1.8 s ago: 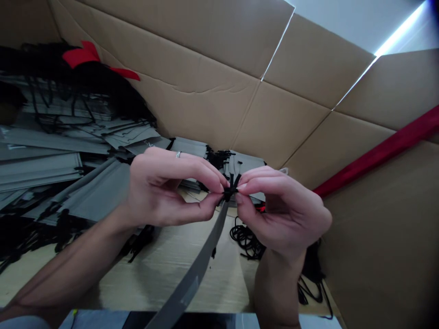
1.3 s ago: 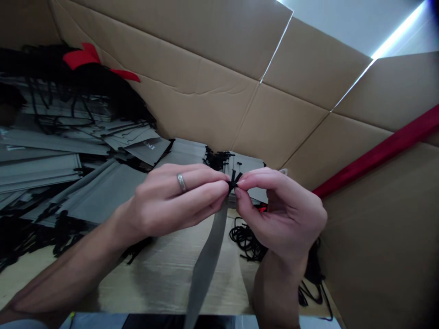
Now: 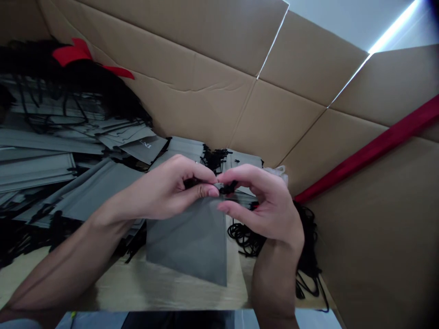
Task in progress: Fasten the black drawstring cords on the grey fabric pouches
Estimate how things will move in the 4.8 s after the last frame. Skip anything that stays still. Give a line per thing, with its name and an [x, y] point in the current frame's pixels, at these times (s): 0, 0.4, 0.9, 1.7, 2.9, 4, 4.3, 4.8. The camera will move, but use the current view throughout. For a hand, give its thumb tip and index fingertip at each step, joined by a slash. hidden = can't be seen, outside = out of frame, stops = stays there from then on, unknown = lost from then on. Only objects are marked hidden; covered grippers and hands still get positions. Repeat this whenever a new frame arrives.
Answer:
grey drawstring pouch: [191, 236] [175, 263] [210, 241] [234, 256] [191, 248] [177, 257] [186, 252] [210, 220]
left hand: [220, 189]/[212, 201] [213, 216]/[203, 232] [222, 198]/[220, 198] [219, 202]/[221, 200] unknown
right hand: [221, 206]/[222, 182] [223, 216]/[227, 207] [229, 194]/[232, 188] [233, 195]/[229, 195] [228, 207]/[231, 200] [235, 194]/[224, 194] [235, 179]/[223, 184] [218, 176]/[215, 175]

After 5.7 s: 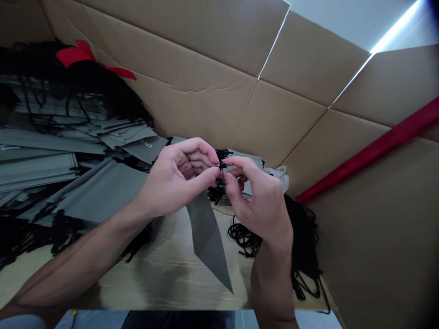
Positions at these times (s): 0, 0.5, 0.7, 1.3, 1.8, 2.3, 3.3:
grey drawstring pouch: [208, 238] [170, 231] [159, 236] [183, 236] [173, 244] [178, 238] [200, 242]
left hand: [225, 177]/[219, 166] [214, 180]/[206, 175] [209, 174]/[195, 173] [216, 177]/[214, 166] [216, 181]/[213, 172] [224, 191]/[212, 201] [222, 195]/[223, 203]
right hand: [228, 176]/[222, 165] [214, 176]/[210, 180] [206, 172]/[205, 176] [220, 173]/[213, 173] [220, 171]/[212, 171] [217, 196]/[217, 184] [235, 189]/[238, 178]

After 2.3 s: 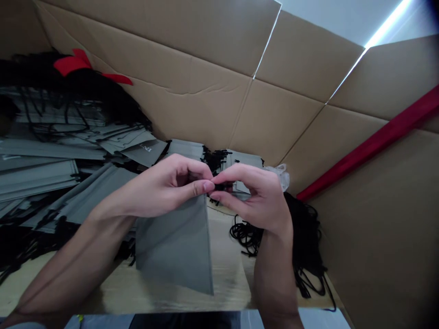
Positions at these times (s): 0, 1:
grey drawstring pouch: [176, 239] [198, 243]
left hand: [221, 191]/[209, 201] [219, 195]/[220, 203]
right hand: [214, 196]/[213, 185] [232, 189]/[234, 178]

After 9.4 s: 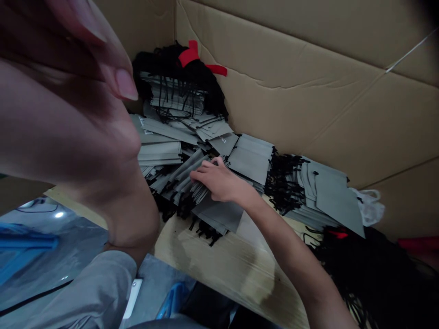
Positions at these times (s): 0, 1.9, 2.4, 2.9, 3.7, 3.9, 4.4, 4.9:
stack of grey pouches: [189, 178] [190, 176] [186, 177] [189, 177] [221, 187] [212, 190] [195, 197] [194, 195]
flat grey fabric pouch: hidden hidden hidden hidden [174, 179] [171, 211] [163, 276] [166, 281]
right hand: [212, 186]/[193, 184] [208, 181]/[185, 172] [204, 180]/[186, 175] [209, 183]/[189, 176] [230, 178]/[215, 182] [228, 176]/[216, 179] [233, 185]/[224, 186] [225, 194]/[212, 197]

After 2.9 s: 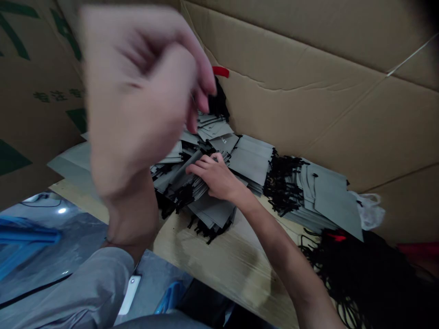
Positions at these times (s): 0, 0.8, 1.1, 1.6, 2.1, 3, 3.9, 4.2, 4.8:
stack of grey pouches: [189, 175] [218, 185] [210, 186] [195, 193] [194, 193] [209, 196] [189, 188] [188, 187] [222, 206]
flat grey fabric pouch: hidden [174, 178] [170, 208] [160, 274] [163, 280] [184, 289] [187, 305] [188, 304] [197, 287]
right hand: [209, 183]/[189, 175] [229, 178]/[214, 181] [226, 176]/[215, 178] [232, 184]/[223, 185] [224, 193]/[211, 196] [242, 199]/[235, 203] [206, 181]/[198, 184] [205, 184]/[191, 185] [200, 194]/[197, 191]

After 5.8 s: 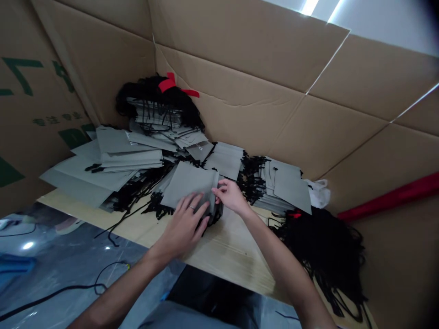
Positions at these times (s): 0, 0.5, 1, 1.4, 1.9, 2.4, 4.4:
black drawstring cord: hidden hidden [281, 229] [285, 212] [307, 184] [264, 207] hidden
left hand: [207, 217]/[210, 204] [205, 212]/[206, 200] [206, 214]/[211, 210] [210, 217]/[214, 216] [219, 213]/[221, 213] [267, 208]/[261, 205] unknown
right hand: [212, 189]/[215, 185] [266, 220]/[262, 221] [278, 218]/[281, 221] [289, 195]/[291, 200] [331, 155]/[318, 161] [263, 188]/[262, 195] [268, 214]/[270, 221]

